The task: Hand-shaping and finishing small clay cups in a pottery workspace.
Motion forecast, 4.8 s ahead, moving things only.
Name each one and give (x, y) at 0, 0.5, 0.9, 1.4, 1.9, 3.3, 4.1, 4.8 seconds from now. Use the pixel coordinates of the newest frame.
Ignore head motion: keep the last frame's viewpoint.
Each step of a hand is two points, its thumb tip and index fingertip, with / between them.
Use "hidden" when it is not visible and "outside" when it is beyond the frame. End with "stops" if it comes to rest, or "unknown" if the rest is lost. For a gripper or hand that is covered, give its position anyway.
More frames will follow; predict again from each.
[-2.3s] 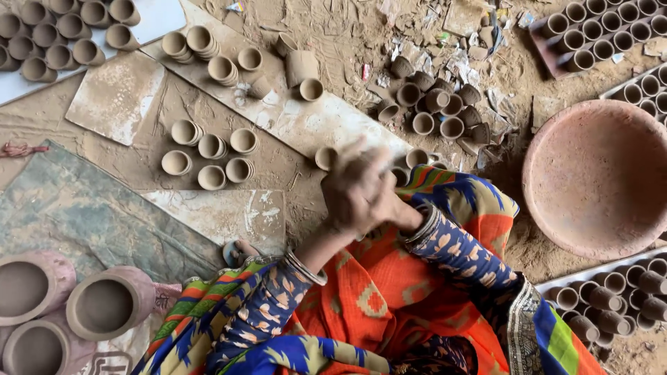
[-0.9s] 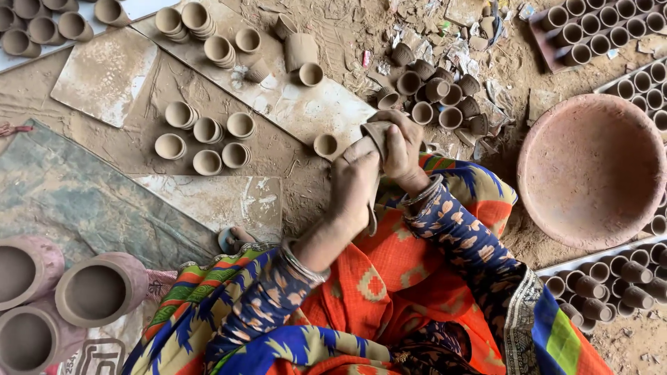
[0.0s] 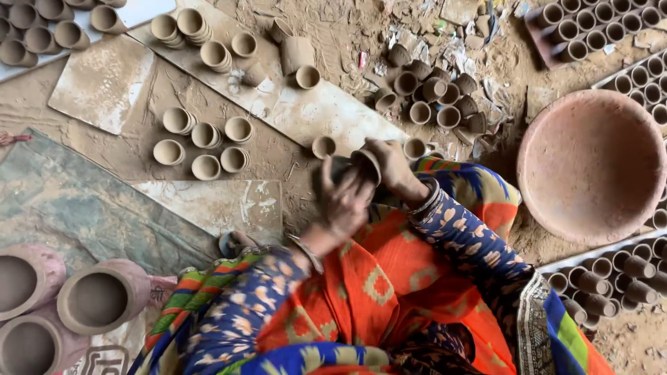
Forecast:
small ribbed clay cup: (366, 167) (355, 130) (344, 144) (335, 132) (343, 156) (348, 140) (338, 161) (338, 148)
dusty sandpaper piece: (340, 173) (342, 144) (291, 136) (329, 152) (301, 149) (348, 163) (325, 163) (324, 148)
left hand: (368, 181)/(371, 175) (370, 160)/(370, 150) (332, 168)/(344, 151) (347, 156)/(342, 135) (334, 179)/(341, 164) (358, 152)/(359, 153) (336, 159)/(338, 165) (332, 145)/(337, 143)
right hand: (368, 154)/(360, 147) (370, 117)/(352, 123) (345, 121)/(334, 140) (342, 123)/(339, 122) (342, 140)/(335, 146) (356, 120)/(344, 127) (537, 57)/(559, 3) (578, 92)/(639, 40)

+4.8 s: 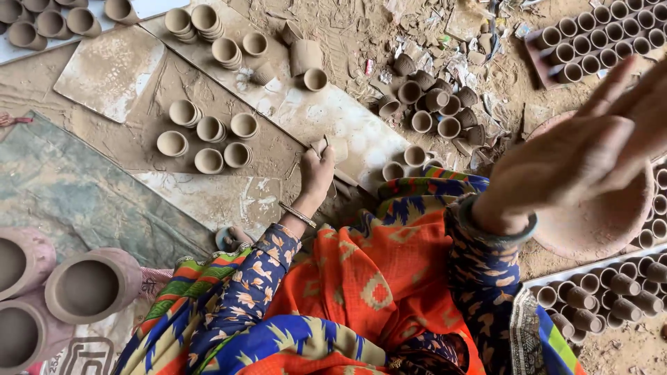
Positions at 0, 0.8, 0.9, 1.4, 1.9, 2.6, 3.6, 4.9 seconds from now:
small ribbed clay cup: (335, 149) (356, 138) (362, 144) (366, 134) (358, 152) (379, 121) (375, 141) hidden
dusty sandpaper piece: (320, 149) (358, 160) (343, 160) (359, 153) (350, 174) (290, 113) (344, 141) (337, 142)
left hand: (328, 146)/(333, 144) (360, 157)/(365, 156) (360, 165)/(357, 150) (377, 166)/(381, 136) (359, 170)/(359, 155) (280, 112)/(296, 106) (386, 176)/(398, 135) (334, 121)/(344, 107)
right hand: (572, 103)/(630, 57) (361, 120)/(350, 130) (365, 124)/(352, 135) (379, 118)/(362, 118) (366, 127)/(354, 141) (398, 95)/(373, 102) (358, 151)/(356, 121) (342, 164)/(345, 151)

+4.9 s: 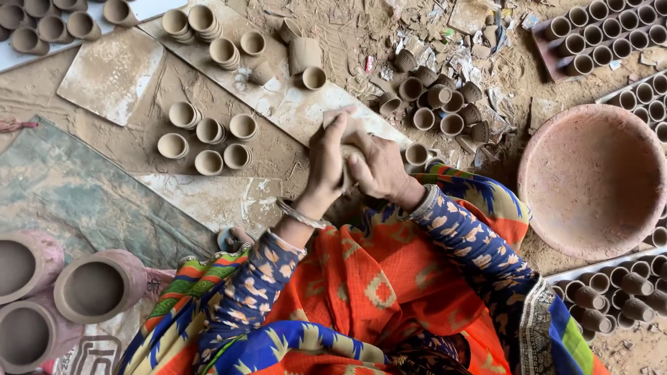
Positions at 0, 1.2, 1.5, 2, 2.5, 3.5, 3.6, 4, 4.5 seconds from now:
small ribbed clay cup: hidden hidden (379, 143) (382, 87) (414, 77) (388, 134) (387, 134) (386, 130) (374, 95)
dusty sandpaper piece: (345, 141) (337, 148) (312, 134) (229, 86) (243, 96) (286, 95) (287, 92) (319, 103) (335, 123)
left hand: (341, 119)/(352, 105) (322, 109)/(336, 101) (313, 119)/(316, 132) (242, 91)/(232, 66) (264, 91)/(278, 74) (272, 91)/(276, 69) (274, 93)/(280, 71) (330, 122)/(331, 78) (328, 125)/(336, 96)
right hand: (349, 162)/(353, 149) (354, 154)/(345, 144) (393, 113)/(373, 126) (380, 96)/(374, 76) (383, 90)/(398, 60) (399, 93)/(362, 123) (398, 94)/(362, 122) (398, 97)/(362, 115) (416, 80)/(371, 78)

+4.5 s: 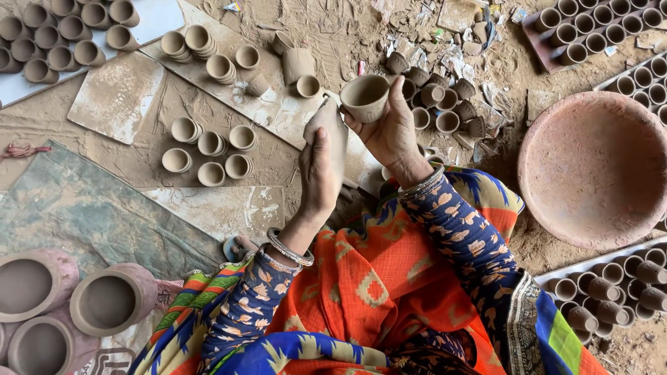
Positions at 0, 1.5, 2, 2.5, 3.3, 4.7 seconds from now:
small ribbed clay cup: (365, 98) (356, 105) (338, 116) (332, 136) (361, 114) (353, 122)
dusty sandpaper piece: (326, 127) (328, 132) (311, 111) (302, 103) (344, 116) (291, 102)
left hand: (319, 130)/(326, 102) (335, 152)/(330, 113) (319, 139)/(308, 97) (294, 118)/(294, 83) (359, 136)/(347, 96) (283, 109)/(288, 83)
right hand: (405, 79)/(361, 82) (344, 137)/(355, 79) (329, 148)/(339, 90) (334, 160)/(330, 103) (364, 122)/(360, 93) (380, 101)/(341, 100)

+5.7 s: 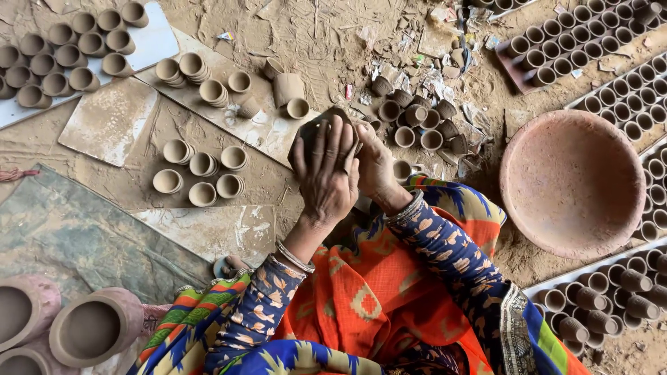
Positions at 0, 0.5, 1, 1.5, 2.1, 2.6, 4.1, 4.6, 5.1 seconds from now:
small ribbed clay cup: (354, 135) (359, 142) (354, 144) (363, 140) (364, 136) (360, 147) (364, 153) (368, 147) (355, 152)
dusty sandpaper piece: (321, 133) (277, 125) (321, 137) (337, 142) (344, 146) (312, 128) (335, 130) (338, 145) (323, 136)
left hand: (347, 151)/(340, 120) (282, 133)/(292, 148) (328, 148)/(322, 116) (362, 165)/(345, 130) (367, 171)/(356, 136) (312, 140)/(316, 119) (361, 162)/(355, 131) (362, 163)/(359, 135) (329, 145)/(331, 119)
right hand: (365, 127)/(342, 117) (370, 118)/(330, 125) (368, 125)/(335, 120) (378, 128)/(363, 118) (369, 130)/(356, 123) (369, 129)/(343, 126) (372, 130)/(350, 128) (370, 133)/(350, 129) (368, 132)/(343, 128)

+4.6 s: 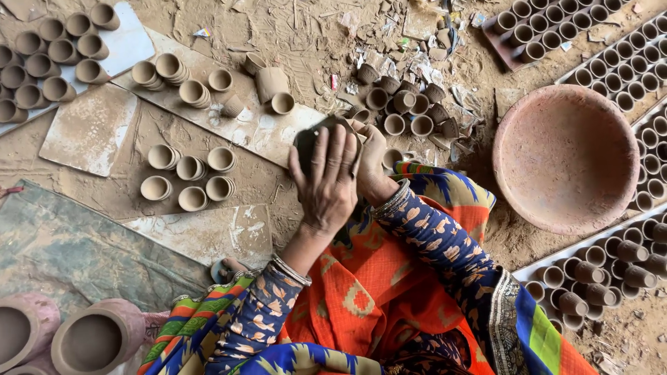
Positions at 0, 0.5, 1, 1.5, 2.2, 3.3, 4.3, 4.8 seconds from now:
small ribbed clay cup: (357, 140) (344, 146) (338, 141) (342, 133) (345, 137) (327, 128) (337, 123) (335, 130)
dusty sandpaper piece: (324, 141) (308, 132) (309, 143) (305, 137) (305, 135) (296, 132) (312, 125) (306, 122)
left hand: (350, 157)/(345, 129) (315, 141)/(315, 114) (321, 152)/(313, 126) (314, 148)/(309, 120) (311, 148)/(307, 119) (303, 142)/(307, 127) (333, 156)/(319, 123) (333, 151)/(315, 120)
right hand: (359, 126)/(338, 123) (356, 124)/(330, 123) (355, 111)/(329, 122) (360, 110)/(330, 110) (355, 116)/(325, 117) (353, 108)/(321, 126) (339, 116)/(325, 112) (333, 133)/(325, 125)

